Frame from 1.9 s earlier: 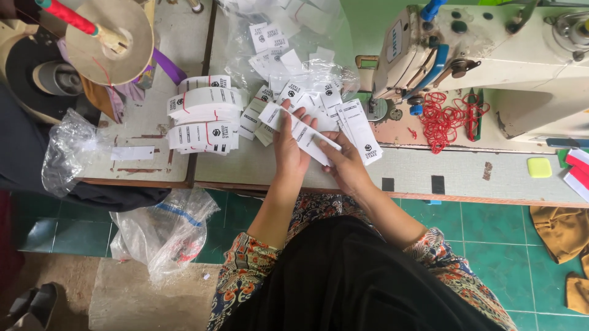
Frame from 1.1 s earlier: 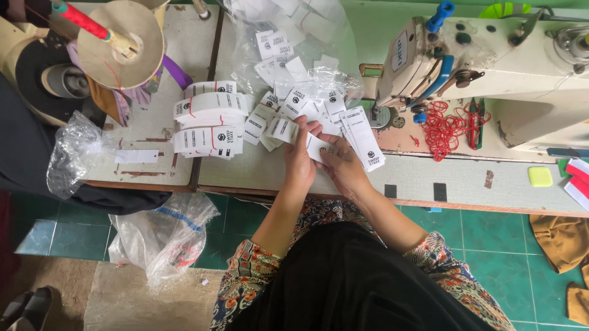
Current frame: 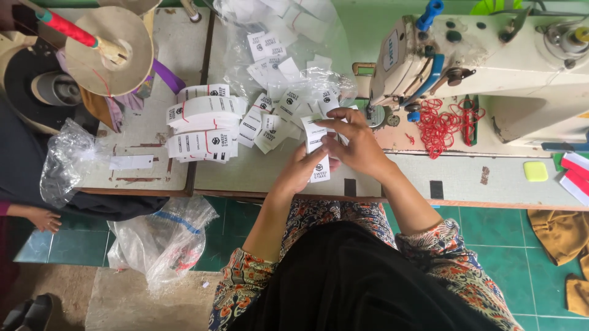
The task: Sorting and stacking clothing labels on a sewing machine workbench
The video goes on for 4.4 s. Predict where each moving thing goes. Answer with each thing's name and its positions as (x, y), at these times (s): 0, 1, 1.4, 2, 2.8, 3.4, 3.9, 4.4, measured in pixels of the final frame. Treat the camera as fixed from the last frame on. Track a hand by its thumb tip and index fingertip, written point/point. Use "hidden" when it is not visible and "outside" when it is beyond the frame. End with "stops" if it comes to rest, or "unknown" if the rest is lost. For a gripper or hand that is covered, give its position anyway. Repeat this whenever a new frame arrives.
white printed clothing label: hidden hidden hidden (326, 143) (359, 144) hidden hidden hidden
white printed clothing label: hidden hidden hidden hidden hidden hidden (325, 153) (364, 150)
left hand: (328, 148)/(330, 145) (329, 154)/(332, 154) (331, 155)/(334, 155) (329, 145)/(334, 147) (308, 133)/(321, 130) (319, 144)/(333, 146) (314, 141)/(330, 142) (311, 143)/(323, 136)
right hand: (327, 138)/(319, 124) (328, 143)/(323, 136) (330, 146)/(327, 138) (333, 138)/(335, 135) (366, 136)/(365, 125) (330, 143)/(320, 133) (328, 146)/(329, 141) (364, 137)/(357, 128)

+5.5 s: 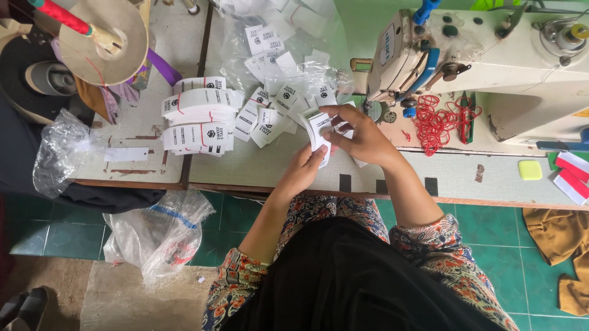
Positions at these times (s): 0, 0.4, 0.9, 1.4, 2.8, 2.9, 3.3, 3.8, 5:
stack of white clothing labels: (318, 138) (319, 138) (320, 141) (321, 144) (321, 143) (320, 145) (317, 154) (309, 149) (318, 154)
white printed clothing label: hidden hidden hidden hidden hidden hidden (322, 148) (344, 132) (348, 120)
left hand: (330, 141)/(334, 153) (329, 144)/(331, 157) (329, 145)/(332, 160) (327, 148)/(333, 158) (328, 147)/(335, 152) (328, 148)/(336, 151) (321, 149)/(330, 145) (309, 143)/(319, 138) (322, 147)/(329, 148)
right hand: (324, 136)/(319, 110) (328, 136)/(321, 109) (327, 136)/(323, 119) (325, 128)/(318, 117) (326, 131)/(320, 121) (328, 133)/(325, 127) (328, 150)/(323, 143) (347, 126)/(341, 122) (329, 149)/(331, 143)

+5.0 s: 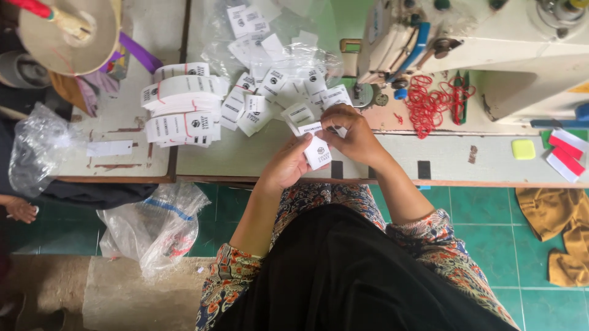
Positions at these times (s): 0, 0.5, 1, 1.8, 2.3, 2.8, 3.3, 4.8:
stack of white clothing labels: (308, 140) (311, 134) (300, 129) (306, 133) (312, 134) (312, 139) (302, 135) (290, 132)
white printed clothing label: (314, 140) (346, 122) (345, 119) hidden hidden hidden hidden hidden
white printed clothing label: hidden hidden hidden hidden hidden (319, 132) (317, 128) (307, 122)
left hand: (312, 132)/(320, 133) (313, 129)/(321, 124) (300, 126)/(309, 116) (306, 136)/(316, 136) (314, 139)/(325, 136) (314, 138)/(325, 141) (309, 135)/(321, 134) (304, 131)/(304, 126)
right hand: (320, 134)/(322, 128) (349, 112)/(348, 108) (336, 134)/(360, 103) (314, 128)/(304, 104) (315, 128)/(308, 106) (317, 126)/(319, 119) (319, 117)/(317, 116) (311, 117)/(308, 109)

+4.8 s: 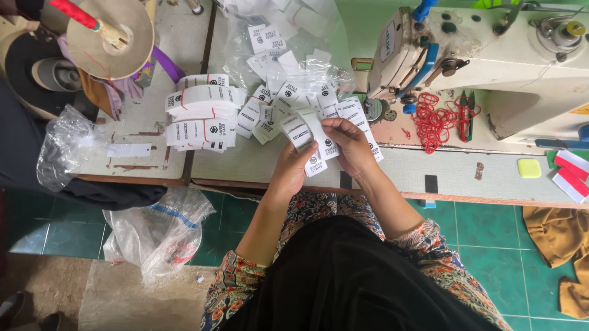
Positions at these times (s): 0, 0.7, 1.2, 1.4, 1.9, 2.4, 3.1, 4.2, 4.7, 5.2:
stack of white clothing labels: (303, 143) (300, 144) (300, 144) (302, 145) (308, 143) (313, 145) (315, 151) (321, 150) (324, 156) (321, 149)
white printed clothing label: (319, 134) (320, 140) (317, 135) (320, 135) (357, 130) (360, 115) hidden hidden hidden hidden
white printed clothing label: hidden hidden hidden hidden hidden hidden hidden hidden (326, 153) (366, 140)
left hand: (317, 143)/(316, 138) (317, 139)/(311, 135) (318, 139)/(311, 134) (318, 139)/(314, 135) (308, 139)/(315, 128) (316, 147)/(324, 141) (319, 149)/(328, 144) (325, 150)/(334, 145) stops
right hand: (323, 130)/(321, 123) (322, 136)/(319, 127) (322, 136)/(320, 127) (325, 135)/(324, 126) (365, 133)/(365, 125) (322, 140)/(313, 130) (325, 144)/(319, 141) (329, 141)/(321, 131) (335, 146)/(332, 144) (369, 128)/(369, 122)

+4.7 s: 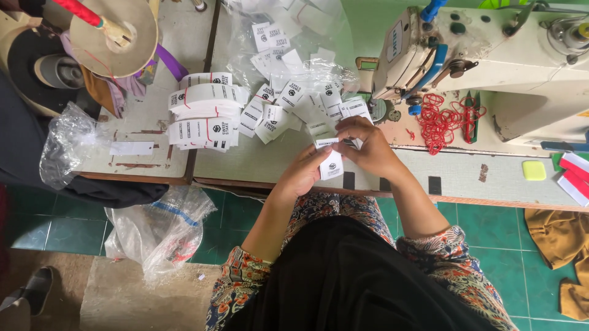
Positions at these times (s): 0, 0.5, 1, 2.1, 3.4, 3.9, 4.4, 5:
stack of white clothing labels: (327, 154) (324, 147) (323, 152) (324, 154) (315, 148) (317, 149) (321, 155) (320, 153)
white printed clothing label: (329, 152) (369, 139) hidden hidden hidden hidden hidden hidden
white printed clothing label: hidden hidden hidden (334, 143) (359, 136) (357, 127) (364, 120) hidden
left hand: (330, 148)/(339, 144) (327, 150)/(338, 143) (326, 154)/(333, 148) (330, 153)/(339, 149) (321, 150)/(325, 143) (323, 148)/(327, 139) (328, 152)/(332, 145) (328, 152)/(332, 143)
right hand: (338, 145)/(335, 142) (372, 127)/(373, 121) (329, 143)/(324, 130) (339, 139)/(334, 136) (365, 132)/(367, 133) (355, 145)/(368, 116) (331, 149)/(323, 136) (371, 122)/(368, 118)

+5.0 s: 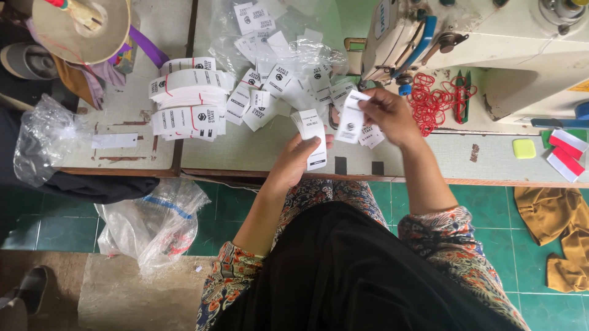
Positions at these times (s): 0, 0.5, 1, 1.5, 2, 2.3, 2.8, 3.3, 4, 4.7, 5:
white printed clothing label: (352, 117) (354, 114) (350, 96) hidden hidden hidden hidden hidden hidden hidden hidden
white printed clothing label: (314, 140) (315, 139) (319, 138) (357, 119) (349, 109) (359, 113) (359, 113) hidden hidden hidden hidden
white printed clothing label: hidden hidden hidden hidden hidden hidden (315, 132) (347, 111) (361, 116) stops
left hand: (319, 139)/(324, 130) (317, 138)/(326, 131) (317, 138)/(321, 134) (317, 138)/(324, 131) (309, 132)/(318, 126) (310, 138)/(315, 129) (313, 141)/(318, 131) (319, 140)/(321, 134) (318, 141)/(319, 137) (321, 139)/(321, 133) (324, 142)/(323, 136)
right hand: (363, 106)/(359, 102) (346, 104)/(345, 94) (327, 128)/(334, 129) (357, 108)/(359, 99) (351, 125)/(359, 98) (319, 131)/(320, 119) (325, 126)/(326, 117) (351, 104)/(347, 104) (324, 134)/(318, 123) (326, 137)/(320, 129) (329, 136)/(329, 132)

